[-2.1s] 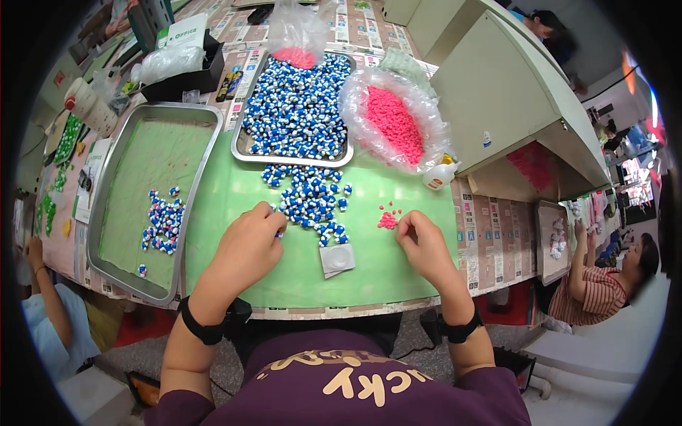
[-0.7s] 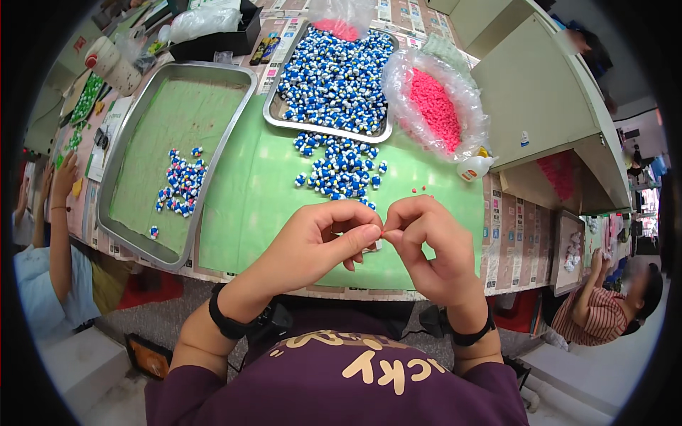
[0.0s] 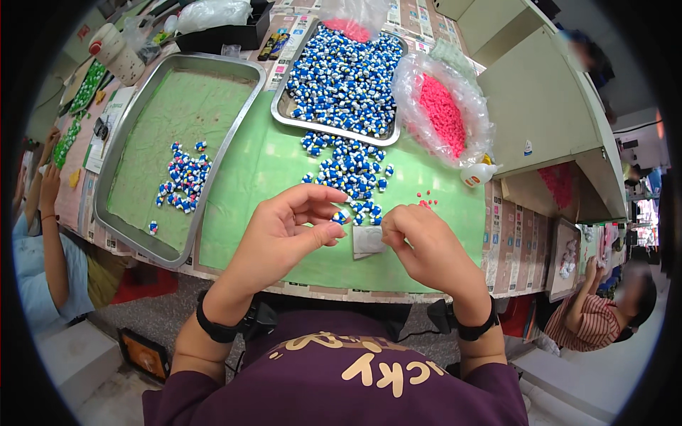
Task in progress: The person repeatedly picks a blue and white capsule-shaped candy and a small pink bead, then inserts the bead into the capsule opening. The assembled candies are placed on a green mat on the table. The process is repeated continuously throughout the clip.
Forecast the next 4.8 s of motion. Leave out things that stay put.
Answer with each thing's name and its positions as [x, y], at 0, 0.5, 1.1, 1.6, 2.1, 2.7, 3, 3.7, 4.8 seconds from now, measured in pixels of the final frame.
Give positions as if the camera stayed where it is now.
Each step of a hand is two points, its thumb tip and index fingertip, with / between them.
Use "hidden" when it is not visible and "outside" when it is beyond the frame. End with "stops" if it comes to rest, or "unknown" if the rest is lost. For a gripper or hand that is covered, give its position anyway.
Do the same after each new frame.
blue and white capsule-shaped piece: [340, 217] [381, 219] [356, 229] [172, 174] hidden hidden hidden hidden hidden
blue and white capsule-shaped piece: [309, 179] [309, 179] [309, 179] [309, 179] [309, 180] hidden hidden hidden [373, 211]
left hand: [338, 228]/[342, 203] [374, 235]/[371, 208] [346, 237]/[347, 221] [181, 166]/[175, 162] [304, 190]/[301, 178] [327, 213]/[338, 201] [389, 243]/[398, 237] [391, 254]/[398, 250] [363, 227]/[366, 199]
right hand: [395, 238]/[402, 237] [398, 231]/[428, 247] [388, 231]/[422, 229] [445, 203]/[448, 199] [435, 205]/[441, 203] [437, 208]/[445, 208] [402, 248]/[435, 255] [404, 254]/[427, 265] [403, 235]/[430, 246]

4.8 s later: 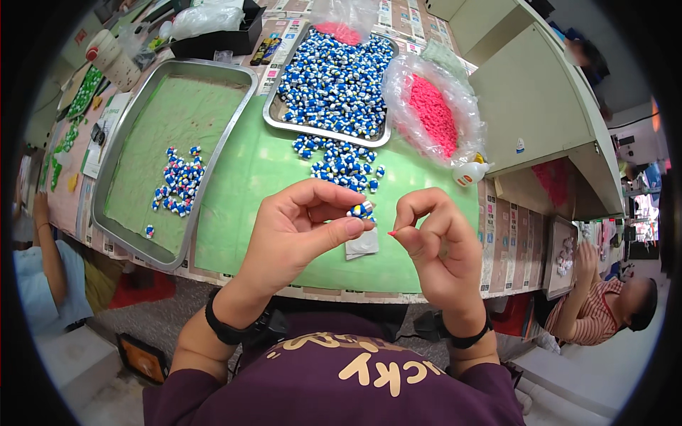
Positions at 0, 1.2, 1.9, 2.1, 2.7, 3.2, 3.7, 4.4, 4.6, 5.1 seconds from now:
blue and white capsule-shaped piece: [361, 211] [257, 179] hidden hidden hidden hidden hidden hidden hidden hidden
blue and white capsule-shaped piece: hidden hidden hidden [307, 182] [307, 211] hidden hidden [343, 218] [323, 209] [327, 216]
left hand: [354, 227]/[357, 200] [244, 186]/[241, 173] [310, 193]/[313, 175] [309, 192]/[312, 175] [307, 221]/[315, 209] [350, 240]/[361, 231] [377, 236]/[388, 236] [345, 230]/[345, 208] [330, 223]/[328, 198] [332, 227]/[325, 201]
right hand: [395, 235]/[421, 245] [420, 212]/[440, 210] [439, 219]/[446, 215] [442, 218]/[448, 214] [424, 204]/[427, 198] [432, 205]/[435, 202] [392, 249]/[411, 246] [403, 236]/[402, 238] [393, 242]/[389, 243] [395, 241]/[396, 242]

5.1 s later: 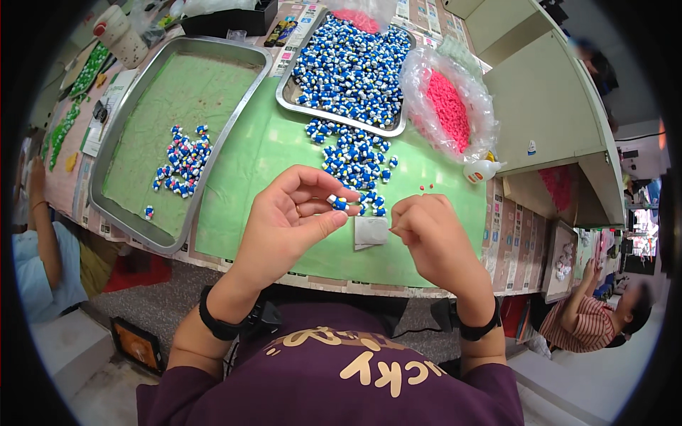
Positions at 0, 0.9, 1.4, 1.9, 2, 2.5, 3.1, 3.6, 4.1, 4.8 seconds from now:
blue and white capsule-shaped piece: [339, 202] [373, 210] [377, 216] [232, 149] [184, 148] hidden hidden hidden hidden hidden
small pink bead: [390, 229] [378, 218] hidden hidden hidden hidden hidden hidden hidden hidden
left hand: [344, 214]/[337, 187] [367, 227]/[369, 197] [369, 231]/[373, 215] [228, 155]/[226, 148] [180, 152]/[178, 143] [310, 172]/[313, 160] [320, 184]/[320, 172] [301, 174]/[303, 161] [288, 159]/[295, 155] [357, 220]/[355, 224]
right hand: [405, 232]/[407, 234] [383, 220]/[405, 232] [378, 230]/[407, 235] [455, 205]/[470, 203] [452, 205]/[465, 203] [444, 198]/[448, 194] [436, 188]/[438, 184] [429, 197]/[428, 193] [435, 198]/[436, 192] [392, 255]/[394, 252]

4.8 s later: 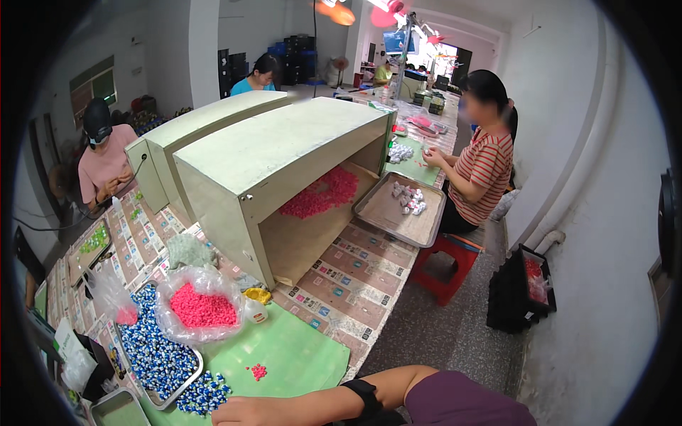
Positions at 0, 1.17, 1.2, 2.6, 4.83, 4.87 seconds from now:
right hand: outside outside outside [266, 403]/[254, 409] [249, 389]/[249, 378] [253, 378]/[253, 370]

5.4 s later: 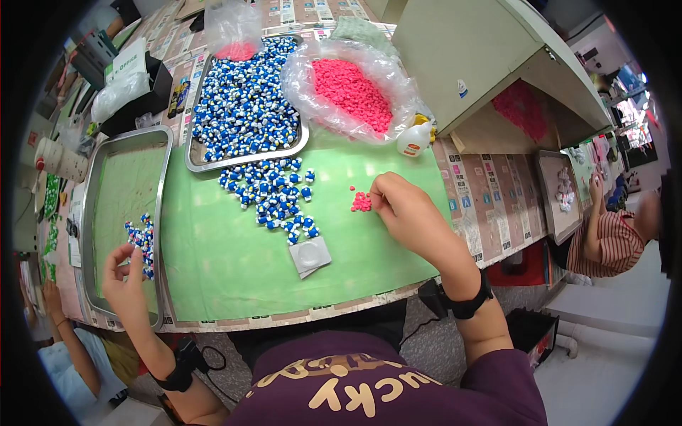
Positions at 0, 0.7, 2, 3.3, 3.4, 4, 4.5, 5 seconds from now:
blue and white capsule-shaped piece: hidden [270, 227] hidden hidden hidden [234, 251] [240, 251] [246, 252]
left hand: [134, 251]/[130, 246] [257, 229]/[261, 220] [230, 215]/[233, 215] [275, 260]/[277, 254] [272, 261]/[276, 255] [237, 254]/[225, 230] [246, 264]/[251, 243] [251, 261]/[250, 235]
right hand: [382, 203]/[381, 201] [395, 207]/[389, 204] [359, 211]/[354, 202] [277, 254]/[292, 236] [275, 252]/[289, 237] [302, 254]/[301, 248] [342, 244]/[336, 246] [339, 247]/[324, 246]

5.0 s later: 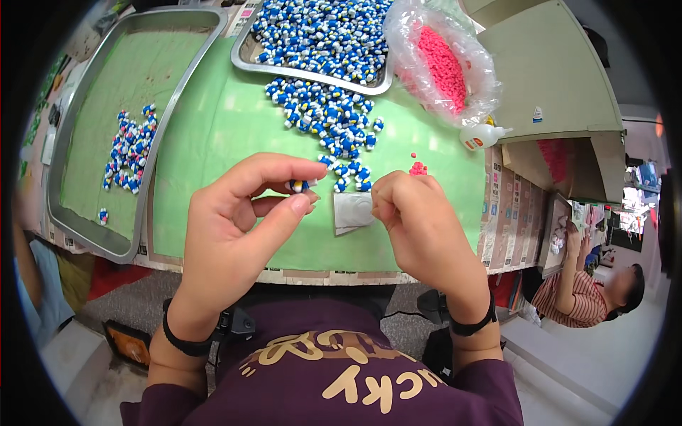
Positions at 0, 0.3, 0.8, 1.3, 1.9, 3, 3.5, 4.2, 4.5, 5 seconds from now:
blue and white capsule-shaped piece: [302, 185] [323, 185] [328, 183] [377, 186] [379, 212] hidden hidden hidden hidden hidden
small pink bead: hidden hidden hidden hidden hidden hidden hidden [408, 247] [400, 252] [395, 261]
left hand: [304, 200]/[315, 165] [318, 202]/[328, 168] [322, 201]/[324, 164] [366, 215]/[357, 165] [372, 237]/[369, 217] [121, 132]/[118, 119] [317, 173]/[323, 165] [395, 246]/[408, 245] [383, 260]/[388, 252] [381, 263]/[387, 255]
right hand: [393, 212]/[384, 207] [393, 213]/[385, 206] [385, 215]/[379, 206] [396, 207]/[443, 217] [379, 217]/[443, 218] [413, 154]/[416, 151] [428, 202]/[432, 198] [409, 251]/[438, 266] [400, 257]/[438, 268] [394, 263]/[433, 272]

